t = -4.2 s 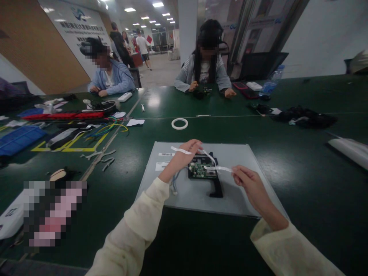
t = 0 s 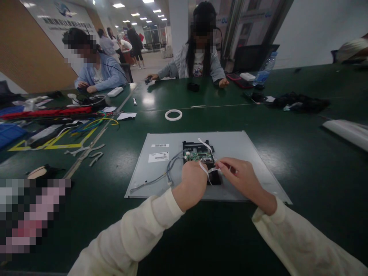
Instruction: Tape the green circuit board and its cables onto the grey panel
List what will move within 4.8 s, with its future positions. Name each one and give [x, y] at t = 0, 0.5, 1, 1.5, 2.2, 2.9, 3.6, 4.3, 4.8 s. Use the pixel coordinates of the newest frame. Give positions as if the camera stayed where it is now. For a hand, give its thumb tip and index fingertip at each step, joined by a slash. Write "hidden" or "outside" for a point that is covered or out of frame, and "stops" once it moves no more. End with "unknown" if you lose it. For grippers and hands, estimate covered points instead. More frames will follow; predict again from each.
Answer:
white tape strip: [205, 171] [204, 171] [207, 170] [209, 160] [203, 164] [177, 162] stops
white tape strip: [213, 169] [209, 171] [205, 174] [199, 176] stops
right hand: [220, 164]/[218, 168] [210, 175]/[209, 174] [217, 177]/[222, 174] [218, 166]/[219, 164] [213, 171]/[212, 168] [208, 181]/[205, 180] stops

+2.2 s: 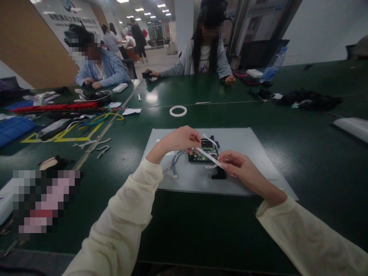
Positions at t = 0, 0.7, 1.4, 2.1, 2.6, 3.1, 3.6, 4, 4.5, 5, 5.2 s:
white tape strip: [209, 157] [181, 155] [183, 154] [184, 156] [182, 157] [182, 155] stops
left hand: [199, 147]/[200, 149] [178, 145]/[181, 147] [180, 145]/[183, 141] [185, 155]/[179, 151] [186, 153]/[179, 147] [181, 145]/[178, 146] [182, 151]/[178, 146] [181, 151]/[178, 146] [183, 153]/[178, 148] [184, 163]/[180, 149] [186, 166]/[182, 148]
right hand: [219, 165]/[218, 162] [214, 174]/[210, 173] stops

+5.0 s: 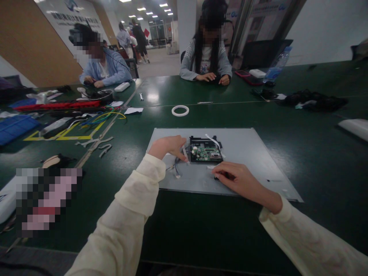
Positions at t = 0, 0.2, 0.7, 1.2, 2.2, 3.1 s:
grey metal panel: [212, 162] [212, 162] [212, 162] [212, 163] [251, 163] [267, 157]
green circuit board in black frame with cables: [206, 152] [206, 152] [206, 152] [206, 152] [242, 148] [253, 144]
white tape strip: [186, 154] [185, 154] [185, 155] [201, 140] stops
left hand: [187, 163]/[182, 148] [188, 166]/[184, 148] [190, 166]/[185, 148] [178, 141]/[177, 143] [173, 148]/[172, 149] [179, 154]/[177, 152]
right hand: [217, 175]/[211, 175] [217, 175]/[211, 175] [213, 188]/[206, 179] [208, 193]/[197, 181] [236, 183]/[243, 163] [243, 170]/[246, 153]

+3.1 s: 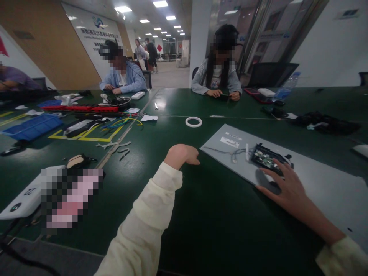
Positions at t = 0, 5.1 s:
grey metal panel: [285, 175] [337, 177]
green circuit board in black frame with cables: [269, 161] [300, 145]
left hand: [200, 164]/[196, 162] [233, 171]/[224, 176]
right hand: [260, 186]/[262, 169] [308, 144]/[311, 141]

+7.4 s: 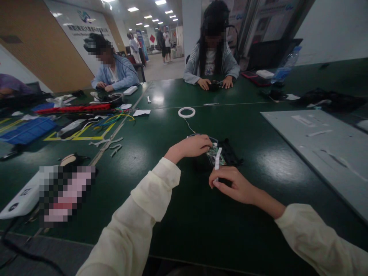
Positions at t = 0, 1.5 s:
green circuit board in black frame with cables: [220, 156] [210, 159]
white tape strip: [218, 159] [228, 148]
left hand: [210, 148]/[213, 150] [225, 139]/[228, 142]
right hand: [213, 183]/[212, 188] [227, 150]/[222, 154]

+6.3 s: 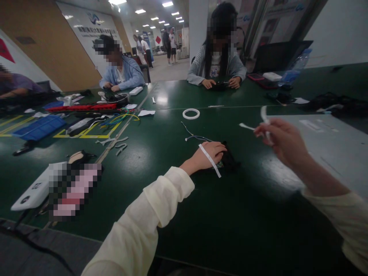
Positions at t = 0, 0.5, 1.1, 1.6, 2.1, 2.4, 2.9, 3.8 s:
grey metal panel: [333, 152] [333, 152] [333, 152] [333, 152] [333, 152] [333, 152] [333, 152] [339, 170]
green circuit board in black frame with cables: [221, 159] [222, 157] [219, 160] [219, 157] [222, 158] [222, 158] [221, 157] [218, 143]
white tape strip: [265, 124] [206, 157] [211, 160] [212, 160] [209, 159] [205, 157] [204, 158] [199, 149]
white tape strip: [248, 127] [236, 139] [222, 152] [214, 155] [216, 157] [213, 155] [211, 156] [207, 146]
white tape strip: [210, 159] [203, 161] [203, 161] [204, 162] [201, 160] [197, 154] [197, 154] [190, 149]
left hand: [223, 153]/[228, 151] [222, 156]/[227, 152] [225, 157]/[223, 155] [224, 158]/[227, 152] [225, 156]/[228, 150] [225, 163]/[228, 146] [220, 171]/[224, 145] [219, 160]/[222, 131]
right hand: [262, 123]/[262, 127] [203, 162]/[201, 164] [218, 152]/[216, 156] [213, 154]/[217, 163] [220, 154]/[224, 165] [268, 137]/[270, 133] [269, 142]/[274, 135] [252, 141]/[249, 137]

